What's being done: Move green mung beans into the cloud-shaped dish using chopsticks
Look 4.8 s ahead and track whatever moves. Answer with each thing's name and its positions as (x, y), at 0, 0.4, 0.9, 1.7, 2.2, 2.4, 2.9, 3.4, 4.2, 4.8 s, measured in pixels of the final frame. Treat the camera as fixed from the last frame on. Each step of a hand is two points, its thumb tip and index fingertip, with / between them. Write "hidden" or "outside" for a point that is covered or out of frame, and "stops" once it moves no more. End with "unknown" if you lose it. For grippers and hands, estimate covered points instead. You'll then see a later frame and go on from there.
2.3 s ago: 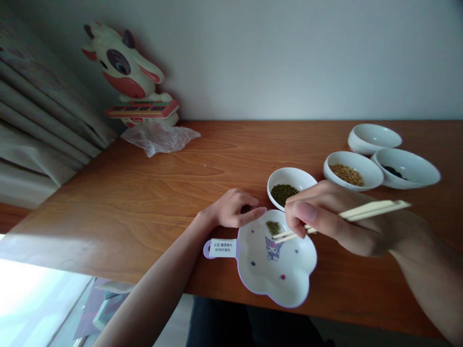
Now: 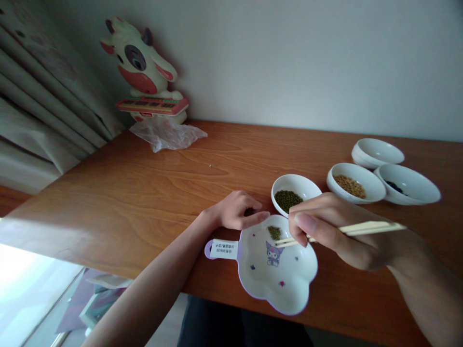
pair of pale wooden chopsticks: (339, 232) (338, 232) (366, 185) (338, 227) (343, 224) (339, 227) (344, 226) (340, 226) (341, 228) (372, 221)
right hand: (293, 226)/(314, 248) (292, 225)/(309, 248) (431, 130)/(384, 190) (300, 220)/(317, 243) (304, 214)/(319, 238) (301, 220)/(317, 240) (303, 216)/(319, 238) (301, 218)/(319, 241) (299, 218)/(319, 240) (325, 207)/(337, 235)

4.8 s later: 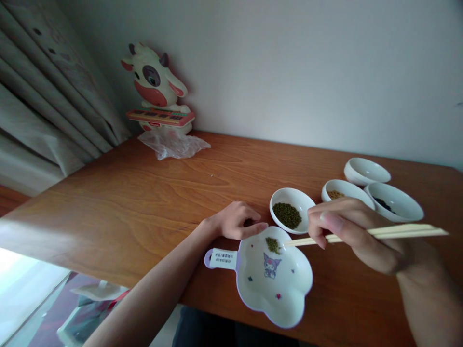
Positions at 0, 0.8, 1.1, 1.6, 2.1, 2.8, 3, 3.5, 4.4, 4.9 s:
pair of pale wooden chopsticks: (358, 235) (327, 237) (330, 235) (388, 197) (378, 208) (349, 242) (354, 243) (336, 236) stops
left hand: (267, 227)/(249, 233) (265, 228)/(248, 232) (265, 228)/(247, 232) (264, 226)/(244, 230) (258, 216)/(238, 226) (263, 231)/(244, 239) (264, 234)/(245, 241) (264, 226)/(248, 238) stops
right hand: (318, 221)/(330, 247) (294, 229)/(311, 248) (298, 226)/(311, 248) (365, 172)/(353, 211) (361, 182)/(344, 219) (320, 229)/(329, 256) (323, 230)/(331, 256) (304, 226)/(316, 253) stops

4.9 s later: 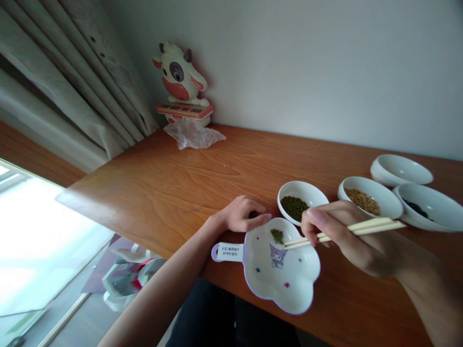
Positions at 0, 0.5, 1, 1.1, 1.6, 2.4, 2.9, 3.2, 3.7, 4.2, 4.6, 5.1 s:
pair of pale wooden chopsticks: (343, 231) (388, 188) (344, 228) (339, 229) (333, 231) (331, 232) (335, 232) (334, 232) (372, 212) (372, 213) (365, 216) (334, 228)
right hand: (305, 216)/(318, 245) (361, 153)/(352, 203) (302, 213)/(319, 243) (297, 213)/(320, 243) (291, 218)/(315, 244) (290, 220)/(311, 247) (294, 220)/(315, 244) (294, 223)/(314, 245) (360, 178)/(353, 220) (331, 193)/(337, 224) (357, 186)/(342, 220) (294, 214)/(311, 244)

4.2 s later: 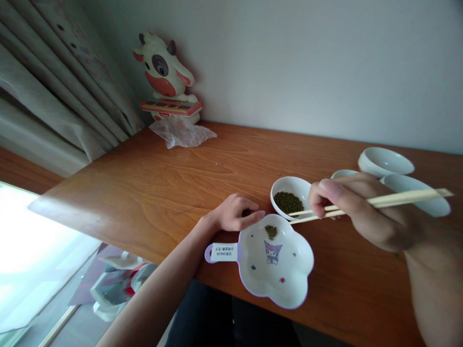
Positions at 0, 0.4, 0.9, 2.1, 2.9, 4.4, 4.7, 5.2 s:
pair of pale wooden chopsticks: (362, 205) (355, 209) (326, 222) (331, 219) (324, 233) (335, 225) (322, 224) (321, 224)
right hand: (322, 187)/(329, 217) (347, 179)/(333, 214) (286, 210)/(304, 239) (294, 204)/(309, 234) (283, 227)/(301, 247) (294, 209)/(309, 241) (286, 216)/(303, 240) (284, 215)/(300, 240)

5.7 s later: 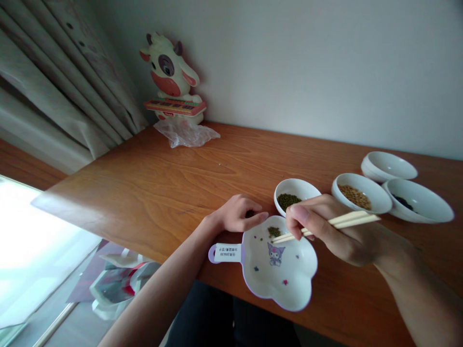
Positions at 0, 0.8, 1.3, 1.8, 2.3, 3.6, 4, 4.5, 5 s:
pair of pale wooden chopsticks: (326, 227) (328, 226) (374, 195) (323, 229) (319, 229) (317, 232) (322, 231) (318, 231) (320, 234)
right hand: (289, 214)/(305, 241) (291, 212)/(307, 242) (369, 163)/(353, 205) (287, 216)/(303, 240) (283, 217)/(298, 241) (281, 221)/(294, 247) (288, 215)/(299, 244) (283, 217)/(295, 245) (282, 220)/(296, 247)

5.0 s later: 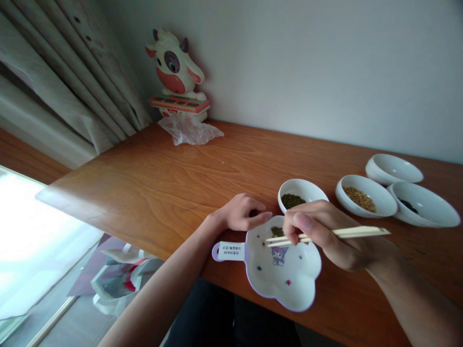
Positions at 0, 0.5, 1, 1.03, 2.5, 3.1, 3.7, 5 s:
pair of pale wooden chopsticks: (327, 235) (328, 238) (330, 236) (333, 234) (329, 227) (331, 228) (330, 226) (326, 228)
right hand: (288, 220)/(301, 247) (290, 225)/(303, 251) (292, 223)/(303, 248) (297, 220)/(307, 247) (296, 216)/(312, 238) (298, 217)/(313, 241) (298, 214)/(312, 239) (296, 216)/(307, 240)

